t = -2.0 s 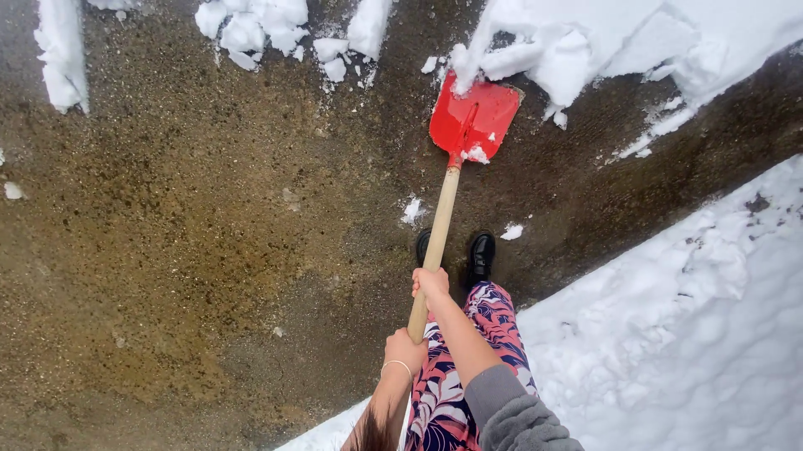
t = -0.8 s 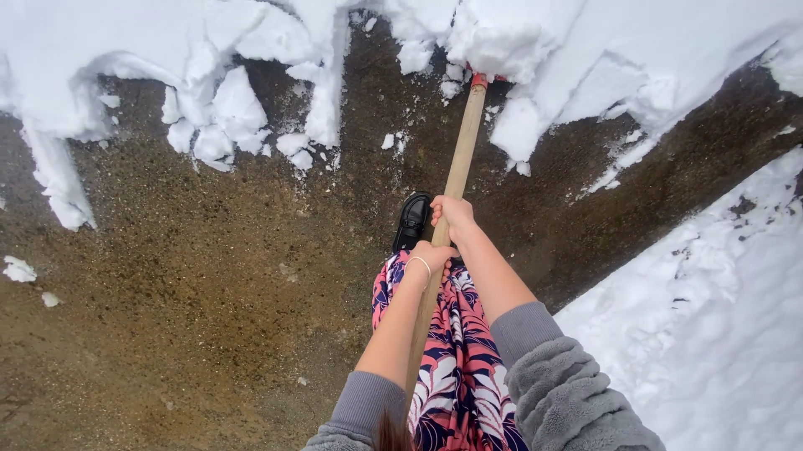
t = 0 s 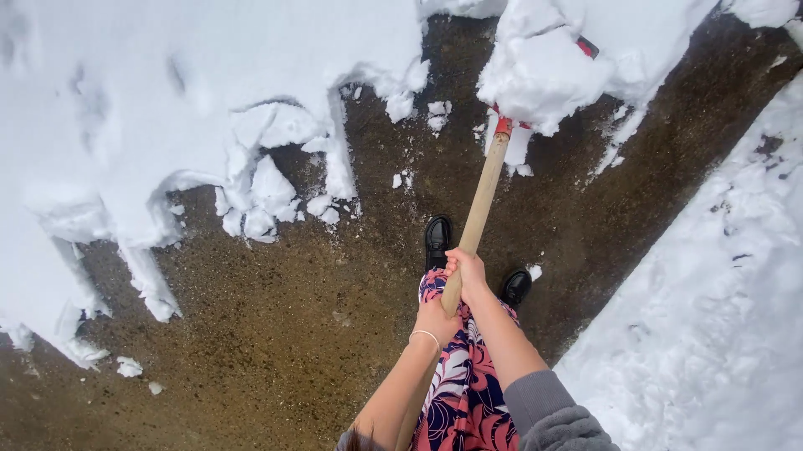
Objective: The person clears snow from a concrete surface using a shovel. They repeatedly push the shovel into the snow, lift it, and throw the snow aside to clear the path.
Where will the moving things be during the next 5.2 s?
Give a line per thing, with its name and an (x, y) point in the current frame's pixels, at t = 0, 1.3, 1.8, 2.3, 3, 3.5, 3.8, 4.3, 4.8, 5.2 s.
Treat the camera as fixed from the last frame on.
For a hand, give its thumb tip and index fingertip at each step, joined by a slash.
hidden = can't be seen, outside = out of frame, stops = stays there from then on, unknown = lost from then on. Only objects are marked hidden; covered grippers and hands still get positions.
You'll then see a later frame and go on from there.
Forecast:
red shovel with wooden handle: (497, 153) outside (541, 284) (460, 267) (512, 131) (550, 72) (553, 80) (608, 105) (758, 254) outside
left hand: (461, 314)/(448, 307) outside outside unknown
right hand: (444, 254)/(456, 254) (707, 411)/(712, 412) (484, 382)/(496, 390) (432, 367)/(436, 365) (467, 220)/(475, 217) (507, 170)/(516, 170) (507, 180)/(517, 178) (515, 203)/(526, 204) (644, 290)/(653, 304) (737, 398)/(740, 402)

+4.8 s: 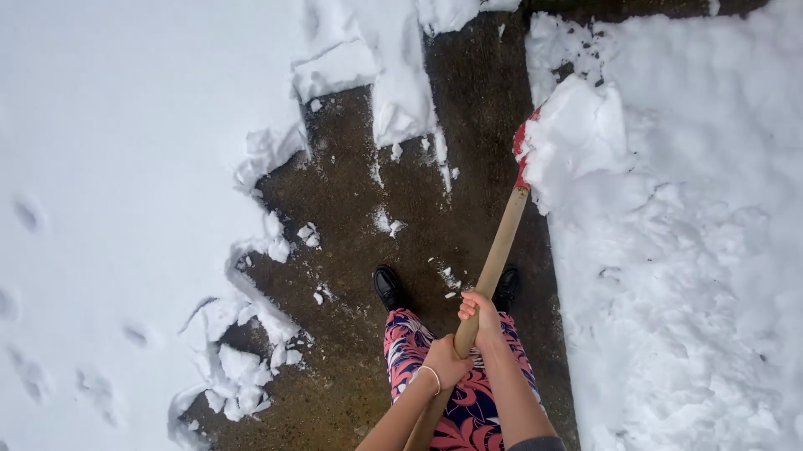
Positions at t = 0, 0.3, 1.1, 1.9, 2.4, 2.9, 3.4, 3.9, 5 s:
red shovel with wooden handle: (514, 207) (664, 237) (702, 238) (414, 259) (394, 174) (395, 92) (404, 85) (457, 139) (744, 170)
left hand: (469, 356)/(463, 351) (583, 390)/(572, 375) (628, 403)/(618, 389) (447, 385)/(443, 389) (432, 295)/(428, 294) (442, 193)/(437, 201) (444, 207)/(437, 212) (443, 286)/(435, 277) (657, 320)/(629, 297)
right hand: (463, 287)/(476, 293) (596, 322)/(600, 323) (613, 324)/(626, 330) (418, 352)/(424, 352) (406, 267)/(408, 266) (414, 181)/(415, 180) (410, 185)/(419, 179) (426, 233)/(440, 234) (702, 247)/(701, 248)

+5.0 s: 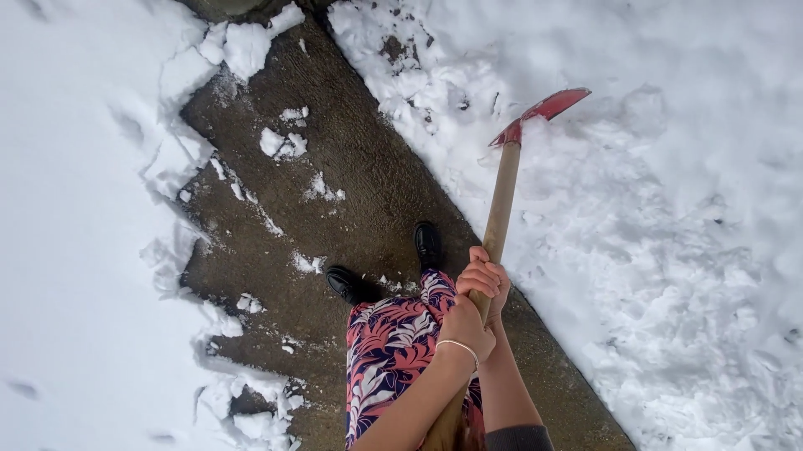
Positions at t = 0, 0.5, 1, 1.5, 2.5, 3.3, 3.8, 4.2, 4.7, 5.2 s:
red shovel with wooden handle: (509, 162) (358, 188) (246, 307) (247, 302) (169, 220) (132, 192) (212, 200) (359, 142) (455, 91) (316, 209)
left hand: (488, 329)/(464, 313) (419, 333)/(415, 328) (329, 401)/(329, 402) (332, 396)/(333, 397) (244, 306)/(245, 309) (231, 297)/(233, 298) (280, 348)/(281, 340) (387, 311)/(386, 301) (446, 291)/(432, 273) (368, 358)/(370, 350)
right hand: (487, 260)/(489, 259) (376, 281)/(387, 277) (290, 376)/(290, 372) (277, 382)/(277, 376) (225, 288)/(227, 280) (193, 278)/(195, 268) (250, 298)/(259, 295) (368, 244)/(375, 243) (434, 211)/(439, 213) (337, 305)/(344, 303)

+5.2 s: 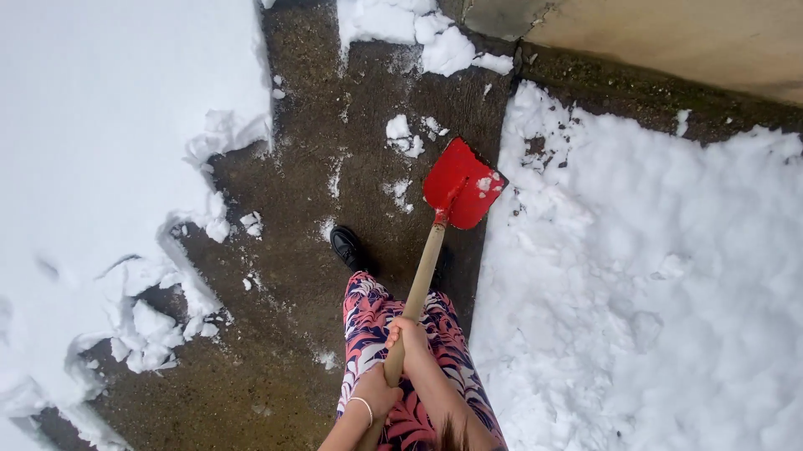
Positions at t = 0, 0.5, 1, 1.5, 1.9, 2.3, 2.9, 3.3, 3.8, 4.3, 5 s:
red shovel with wooden handle: (433, 242) (333, 239) (326, 125) (351, 12) outside outside (340, 127) (455, 218) (615, 312) (670, 321) (410, 201)
left hand: (396, 394)/(393, 384) (332, 388)/(331, 385) (321, 251)/(321, 250) (355, 135)/(353, 142) (358, 106)/(353, 118) (333, 155)/(326, 159) (265, 280)/(266, 273) (342, 319)/(341, 313) (516, 373)/(513, 366) (551, 385)/(544, 367) (341, 330)/(338, 317)
right hand: (388, 326)/(398, 330) (307, 336)/(314, 335) (312, 211)/(317, 209) (342, 112)/(342, 110) (338, 75)/(345, 71) (309, 100)/(322, 97) (269, 211)/(280, 219) (371, 261)/(380, 271) (523, 316)/(524, 327) (555, 333)/(565, 349) (344, 268)/(352, 282)

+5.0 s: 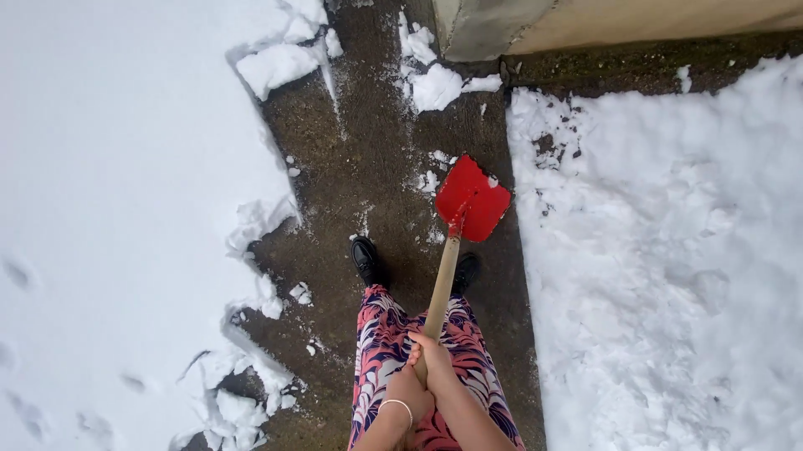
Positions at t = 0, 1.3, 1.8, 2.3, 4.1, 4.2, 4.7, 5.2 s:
red shovel with wooden handle: (449, 254) (379, 165) (368, 154) (446, 198) (380, 239) (346, 233) (276, 185) (246, 124)
left hand: (424, 394)/(417, 381) (365, 292)/(361, 288) (349, 281)/(343, 276) (408, 311)/(406, 312) unknown
right hand: (409, 334)/(421, 346) (357, 266)/(363, 264) (341, 237)/(352, 238) (411, 268)/(418, 273) (379, 334)/(388, 335) (349, 327)/(356, 326) (298, 265)/(304, 260) (282, 203)/(284, 195)

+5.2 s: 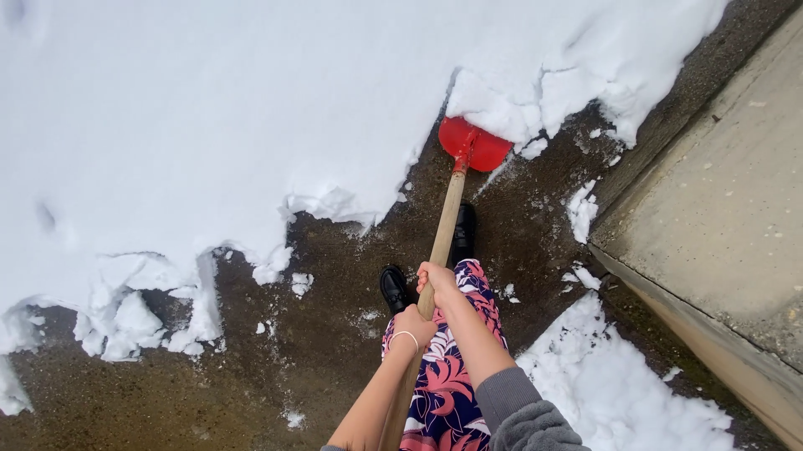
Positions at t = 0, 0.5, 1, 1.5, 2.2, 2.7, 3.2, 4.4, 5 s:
red shovel with wooden handle: (454, 190) (498, 116) (502, 137) (470, 260) outside outside outside (488, 219) (602, 100)
left hand: (430, 328)/(427, 324) (480, 256)/(468, 255) (451, 302)/(445, 297) (373, 410)/(368, 399) outside outside outside (428, 345)/(423, 345) (562, 233)/(541, 229)
right hand: (417, 275)/(425, 272) (462, 198)/(470, 198) (447, 233)/(458, 236) (390, 334)/(402, 346) outside outside outside (426, 294)/(433, 298) (534, 190)/(539, 189)

